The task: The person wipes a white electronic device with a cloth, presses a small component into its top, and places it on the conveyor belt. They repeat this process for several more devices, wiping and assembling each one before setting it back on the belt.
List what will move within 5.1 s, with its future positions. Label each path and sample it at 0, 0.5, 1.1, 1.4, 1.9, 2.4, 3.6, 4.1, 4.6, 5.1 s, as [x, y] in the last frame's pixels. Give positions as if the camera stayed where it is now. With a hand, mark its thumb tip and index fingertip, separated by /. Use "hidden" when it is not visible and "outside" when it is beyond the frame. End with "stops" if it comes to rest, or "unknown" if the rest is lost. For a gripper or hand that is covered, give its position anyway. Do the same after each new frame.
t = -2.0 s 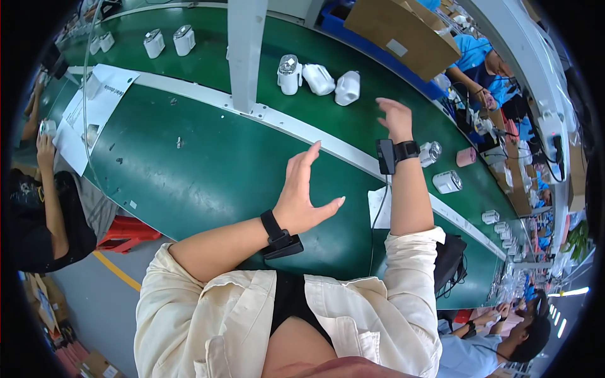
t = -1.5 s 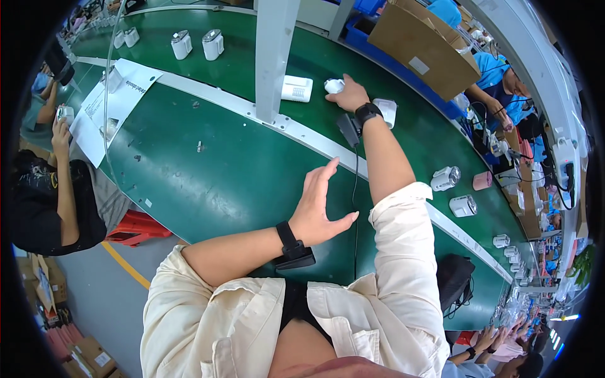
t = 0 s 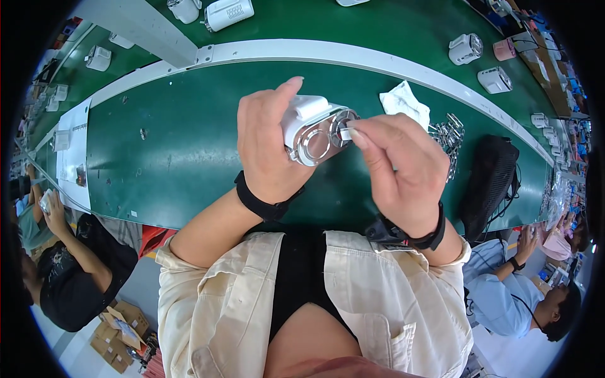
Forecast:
white device with chrome top: [318, 130] [316, 131] [309, 130] [304, 123] [315, 136] [311, 133] [314, 136] [314, 140] [313, 137] [321, 128]
left hand: [333, 130]/[301, 79] [333, 127]/[300, 79] [328, 126]/[296, 80] [321, 134]/[285, 79] [330, 147]/[300, 88] [328, 146]/[288, 85] [328, 147]/[293, 86] [329, 148]/[292, 90] [335, 150]/[295, 89] [330, 139]/[298, 83]
right hand: [356, 140]/[357, 127] [346, 148]/[352, 120] [346, 138]/[355, 115] [348, 134]/[350, 99] [348, 126]/[322, 106] [356, 126]/[331, 107] [350, 129]/[330, 104] [357, 121]/[320, 99] [347, 126]/[320, 99] [341, 121]/[320, 96]

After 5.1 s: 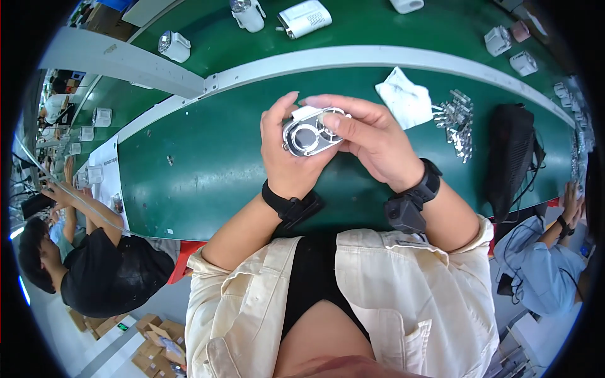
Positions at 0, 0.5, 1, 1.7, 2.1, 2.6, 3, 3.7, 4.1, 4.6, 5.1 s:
white device with chrome top: [314, 130] [272, 138] [290, 133] [288, 139] [288, 139] [290, 141] [304, 136] [317, 138] [313, 140] [308, 132] [436, 27]
left hand: [334, 140]/[289, 94] [334, 132]/[271, 87] [334, 129]/[296, 91] [338, 132]/[297, 90] [338, 133]/[301, 93] [340, 138]/[303, 95] [344, 143]/[307, 92] [338, 150]/[309, 93] [338, 151]/[315, 96] [344, 143]/[314, 96] [341, 133]/[292, 82]
right hand: [330, 120]/[309, 102] [318, 110]/[294, 93] [327, 111]/[303, 92] [333, 117]/[306, 93] [341, 127]/[310, 97] [341, 128]/[309, 100] [352, 119]/[319, 95] [370, 117]/[335, 88] [366, 120]/[332, 93] [335, 121]/[311, 88] [436, 14]/[430, 6]

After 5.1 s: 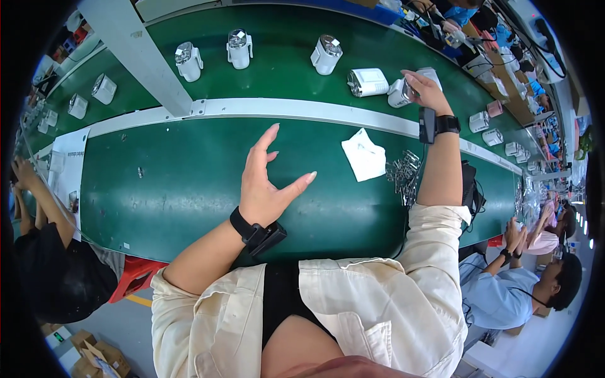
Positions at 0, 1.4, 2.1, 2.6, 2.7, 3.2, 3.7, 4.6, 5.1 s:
white device with chrome top: [402, 93] [424, 109] stops
white device with chrome top: [369, 82] [300, 181] [297, 181] [297, 182] [294, 177] [295, 176] [301, 181] stops
left hand: [308, 178]/[276, 126] [301, 179]/[283, 140] [305, 184]/[274, 134] [305, 184]/[275, 133] [302, 180]/[270, 130] [297, 173]/[275, 137] [309, 193]/[265, 137] [310, 192]/[273, 139] [309, 189]/[265, 137]
right hand: [404, 81]/[400, 73] [325, 182]/[326, 175] [326, 173]/[325, 169] [326, 175]/[322, 172] [323, 174]/[320, 167] [315, 183]/[315, 163] [315, 166]/[298, 148] [313, 168]/[289, 158] [320, 161]/[291, 152]

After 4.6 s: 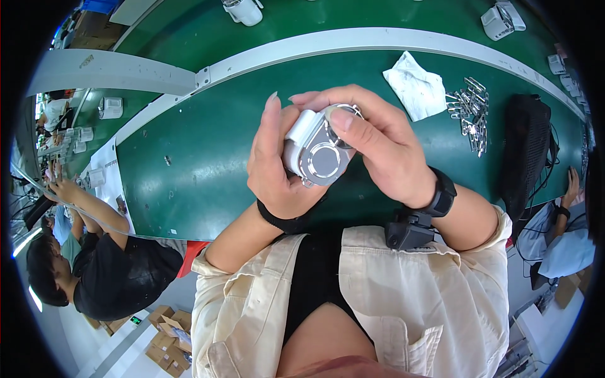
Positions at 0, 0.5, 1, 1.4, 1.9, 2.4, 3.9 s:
white device with chrome top: [320, 145] [315, 143] [315, 133] [301, 136] [302, 134] [307, 138] [307, 130]
left hand: [349, 145]/[272, 91] [346, 141]/[261, 91] [345, 132]/[265, 84] [336, 128]/[253, 96] [334, 127]/[260, 97] [328, 133]/[253, 94] [334, 150]/[312, 92]
right hand: [338, 118]/[307, 108] [343, 107]/[302, 102] [335, 117]/[314, 84] [337, 126]/[336, 108] [337, 123]/[337, 92] [330, 112]/[301, 99] [349, 96]/[306, 94]

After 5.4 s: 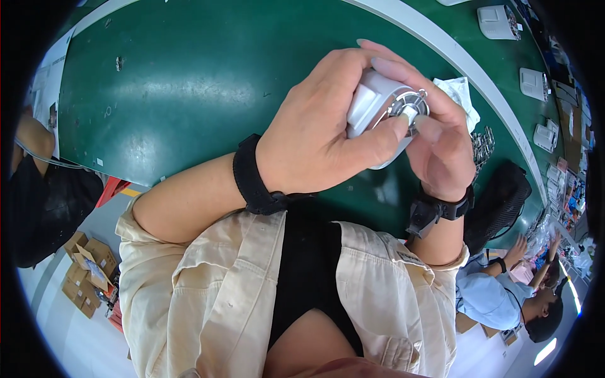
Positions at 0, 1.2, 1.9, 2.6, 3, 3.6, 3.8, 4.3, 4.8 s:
white device with chrome top: [386, 118] outside outside stops
white device with chrome top: [534, 84] [532, 88] [399, 107] [391, 137] [391, 138] [403, 159] stops
left hand: [389, 124]/[383, 69] outside [402, 151]/[403, 21] [388, 142]/[400, 58] [383, 140]/[395, 57] [382, 151]/[399, 81] [379, 152]/[396, 86] [377, 151]/[387, 81] [374, 150]/[391, 85]
right hand: [414, 124]/[382, 65] [534, 86]/[542, 98] [441, 155]/[495, 84] [446, 149]/[449, 135] [435, 144]/[458, 116] [471, 163]/[434, 102] [463, 164]/[432, 106] [473, 167]/[451, 106] [457, 155]/[418, 100]

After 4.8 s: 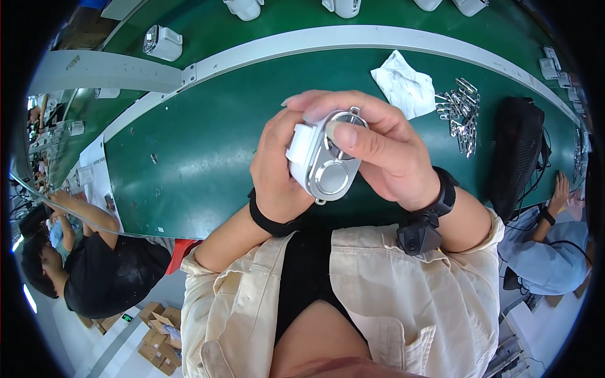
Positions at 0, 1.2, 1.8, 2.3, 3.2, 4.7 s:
white device with chrome top: [325, 155] [316, 150] [309, 145] [310, 145] [321, 148] outside
left hand: [340, 159]/[307, 110] [339, 159]/[293, 111] [337, 155]/[282, 107] [333, 151]/[280, 110] [340, 156]/[296, 112] [316, 1]/outside
right hand: [344, 133]/[301, 115] [354, 134]/[339, 95] [341, 153]/[336, 132] [327, 157]/[333, 116] [339, 122]/[302, 102] [513, 12]/[526, 20]

